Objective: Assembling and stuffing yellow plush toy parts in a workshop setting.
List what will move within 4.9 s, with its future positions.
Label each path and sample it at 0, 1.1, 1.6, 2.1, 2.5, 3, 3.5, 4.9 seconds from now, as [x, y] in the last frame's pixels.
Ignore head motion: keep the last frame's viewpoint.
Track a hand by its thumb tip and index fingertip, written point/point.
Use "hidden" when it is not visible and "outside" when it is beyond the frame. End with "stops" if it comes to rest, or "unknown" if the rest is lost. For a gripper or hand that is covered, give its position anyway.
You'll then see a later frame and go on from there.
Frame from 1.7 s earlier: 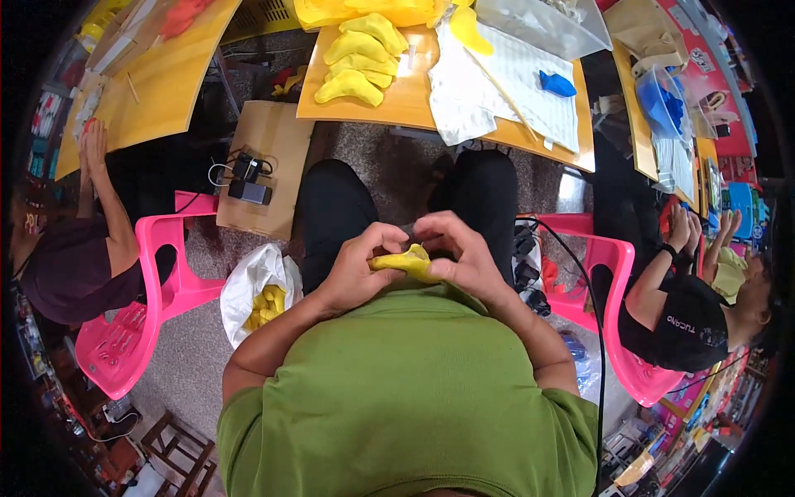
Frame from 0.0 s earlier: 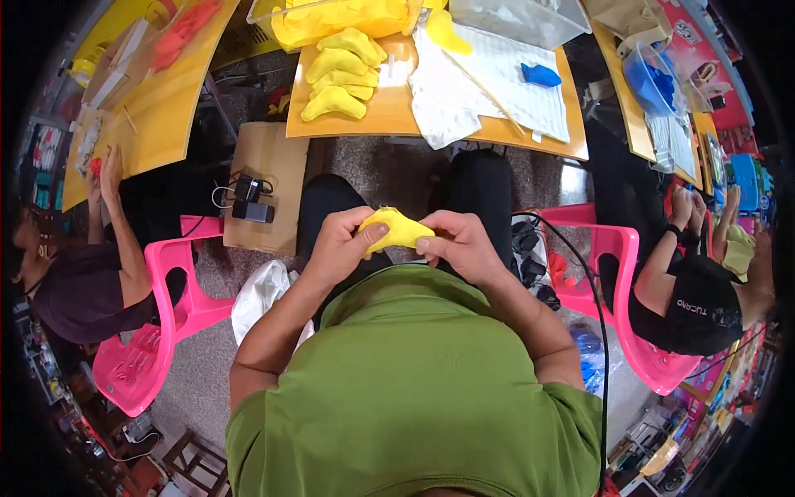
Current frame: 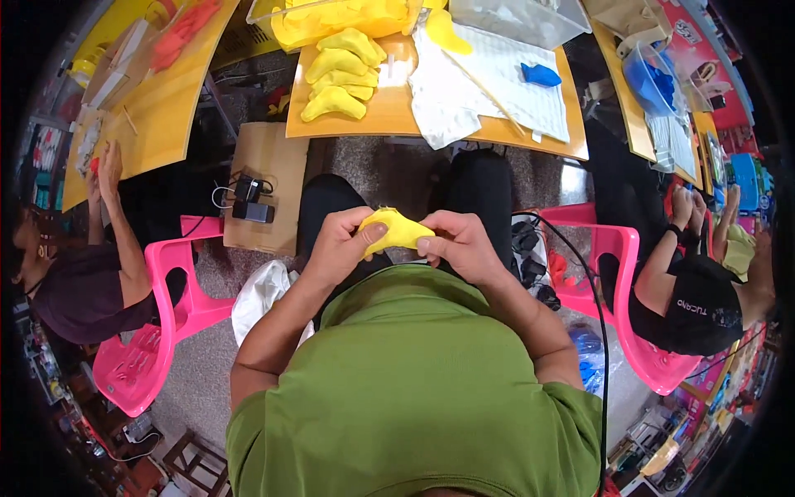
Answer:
yellow banana-shaped plush cover: [396, 230] [405, 220] [397, 229] [368, 143] [348, 104] [326, 108] [326, 108] hidden
white woven sack: [265, 299] [265, 299] [265, 299] [265, 299] [265, 299] [265, 299] [278, 320] [279, 327]
left hand: [386, 226]/[386, 233] [382, 233]/[385, 225] [406, 239]/[405, 209] [355, 146]/[352, 144] [335, 93]/[319, 74] [303, 249]/[283, 235] [311, 326]/[303, 328] [340, 77]/[313, 94]
right hand: [420, 243]/[415, 240] [424, 212]/[419, 214] [408, 228]/[410, 225] [412, 172]/[409, 164] [410, 162]/[407, 158] [394, 128]/[395, 125] [356, 163]/[355, 157] [342, 71]/[351, 56]

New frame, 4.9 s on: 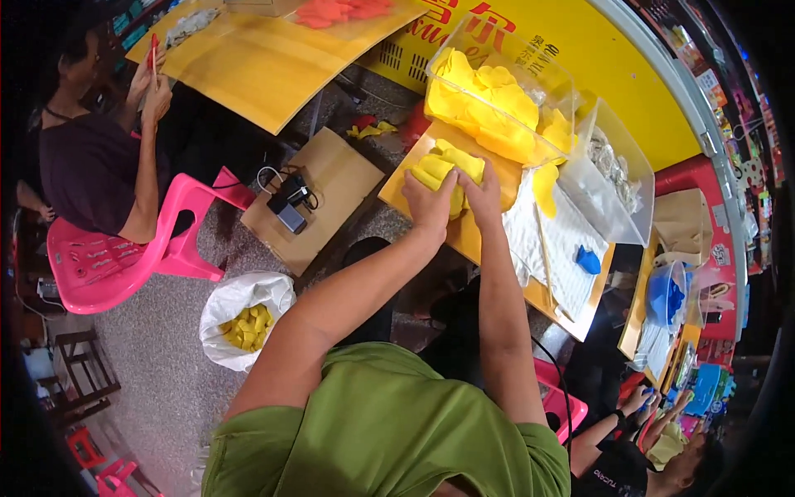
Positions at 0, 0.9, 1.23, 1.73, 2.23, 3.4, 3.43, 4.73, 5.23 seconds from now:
stack of yellow banana-shaped plush covers: [447, 171] [250, 322] hidden hidden hidden hidden hidden hidden hidden
white woven sack: [246, 321] [246, 321] [258, 324] [256, 327] [252, 324] [224, 335] [221, 337] [230, 319] [230, 319]
left hand: [452, 174]/[418, 166] [239, 313]/[243, 310] [254, 330]/[241, 337] [255, 343]/[221, 341] [281, 334]/[273, 318] [238, 346]/[224, 344] [227, 355]/[213, 353] [350, 309]/[354, 286] [344, 319]/[349, 293]
right hand: [457, 170]/[468, 159] [249, 313]/[257, 292] [283, 301]/[278, 267] [297, 298]/[310, 277] [310, 299]/[312, 293] [357, 321]/[355, 315] [358, 322]/[355, 316] [561, 188]/[555, 188] [510, 122]/[505, 119]

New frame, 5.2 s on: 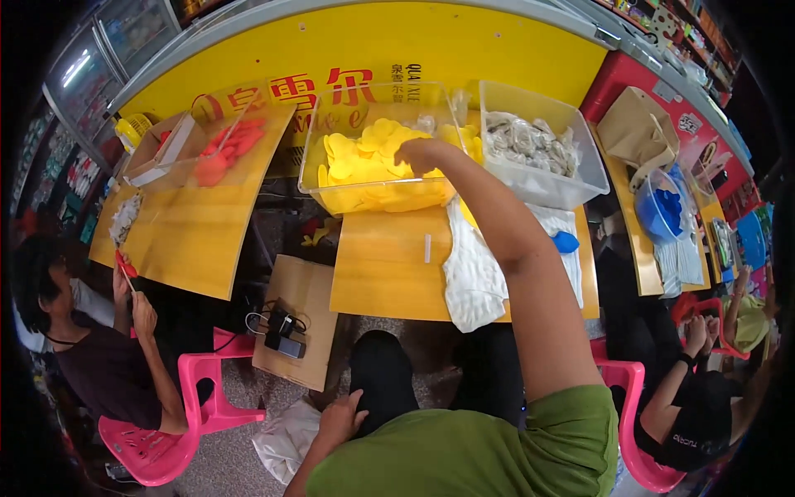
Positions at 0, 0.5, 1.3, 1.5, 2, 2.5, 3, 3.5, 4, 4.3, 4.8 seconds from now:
yellow banana-shaped fabric piece: hidden [421, 154] [400, 336] [398, 339] [380, 342] [391, 344] [382, 349] [348, 341] [394, 371] [408, 389] [414, 378]
left hand: [366, 415]/[359, 393] [352, 361]/[351, 346] [383, 340]/[385, 344] [382, 341]/[386, 345] [355, 340]/[362, 343] [366, 347]/[373, 350] [355, 343]/[362, 348] [323, 341]/[330, 343] [396, 370]/[391, 377] [404, 377]/[400, 385] [410, 379]/[398, 383]
right hand: [410, 170]/[406, 168] [430, 133]/[431, 135] [439, 316]/[436, 314] [431, 350]/[428, 337] [451, 367]/[453, 367] [412, 364]/[413, 332] [438, 364]/[432, 366] [465, 362]/[466, 357] [400, 390]/[407, 374] [410, 389]/[412, 382] [425, 380]/[431, 380]

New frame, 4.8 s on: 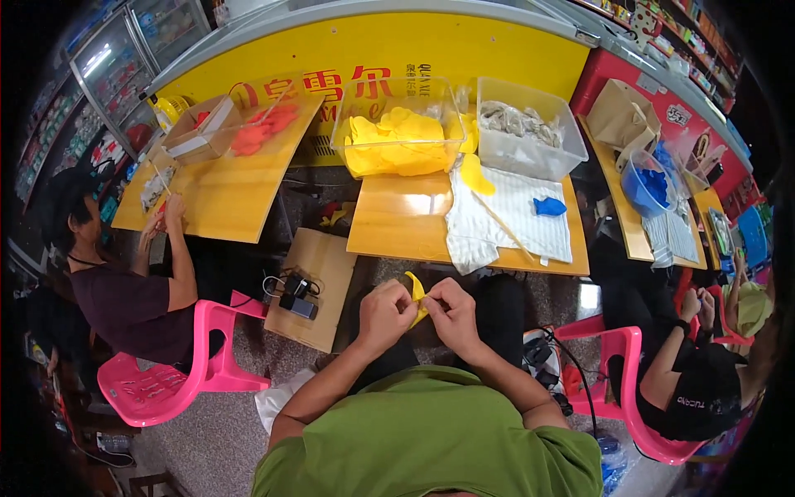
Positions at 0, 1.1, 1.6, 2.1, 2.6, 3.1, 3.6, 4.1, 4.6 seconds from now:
yellow banana-shaped fabric piece: [417, 298] [409, 301] [402, 302] [403, 296] [405, 305] [406, 317] [403, 327] [418, 356] [403, 310]
left hand: [413, 301]/[403, 303] [419, 292]/[416, 279] [413, 292]/[414, 277] [412, 290]/[403, 279] [410, 306]/[407, 303] [409, 315]/[404, 310] [401, 325]/[406, 322] [416, 363]/[421, 368] [399, 317]/[414, 320]
right hand: [427, 299]/[433, 300] [411, 317]/[417, 316] [412, 317]/[415, 314] [404, 316]/[412, 308] [418, 305]/[423, 305] [412, 315]/[422, 319] [408, 320]/[419, 324] [409, 336]/[422, 335] [412, 330]/[411, 317]

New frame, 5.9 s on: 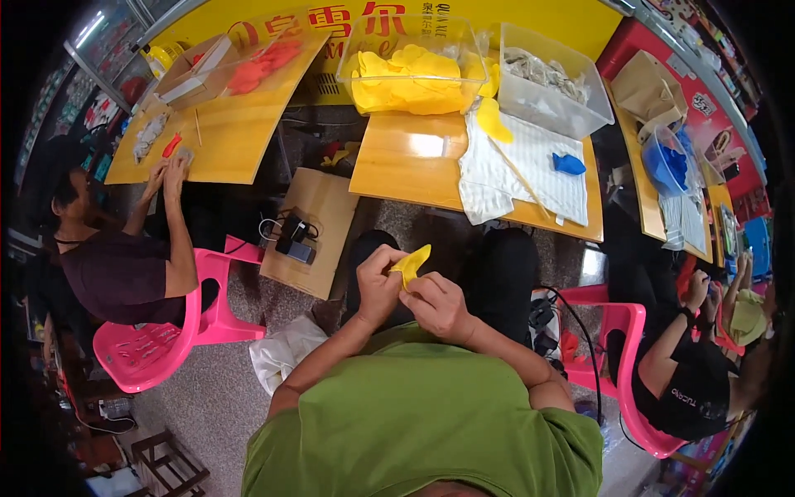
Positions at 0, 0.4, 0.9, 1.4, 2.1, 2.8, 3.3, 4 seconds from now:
yellow banana-shaped fabric piece: [410, 265] [407, 268] [409, 273] [407, 283] [406, 283] [407, 283] [406, 269] [420, 299]
left hand: [397, 266]/[405, 256] [402, 262]/[402, 256] [403, 266]/[403, 245] [401, 271]/[411, 253] [409, 272]/[410, 261] [410, 267]/[412, 256] [405, 261]/[403, 257] [414, 294]/[419, 298]
right hand: [410, 298]/[410, 294] [412, 276]/[417, 264] [416, 272]/[420, 265] [416, 279]/[420, 277] [416, 282]/[423, 280] [420, 277]/[426, 275] [411, 280]/[418, 272] [422, 288]/[423, 281]

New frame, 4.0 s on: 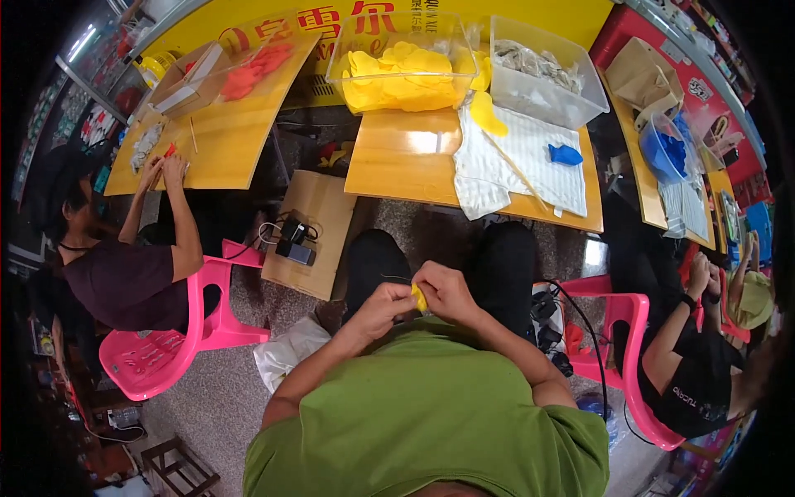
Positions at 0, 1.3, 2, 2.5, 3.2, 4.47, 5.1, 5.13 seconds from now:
yellow banana-shaped fabric piece: [419, 297] [422, 272] [428, 274] [430, 270] [417, 229] [426, 237] [378, 243] [378, 242]
left hand: [412, 293]/[418, 296] [396, 266]/[399, 280] [430, 284]/[423, 272] [414, 264]/[418, 274] [410, 244]/[420, 234] [375, 216]/[385, 206] [377, 227]/[380, 225] [377, 227]/[379, 226]
right hand: [421, 286]/[421, 280] [450, 263]/[452, 265] [449, 271]/[450, 272] [456, 266]/[457, 267] [432, 263]/[435, 255] [440, 259]/[444, 258] [502, 173]/[509, 168] [505, 173]/[512, 168]

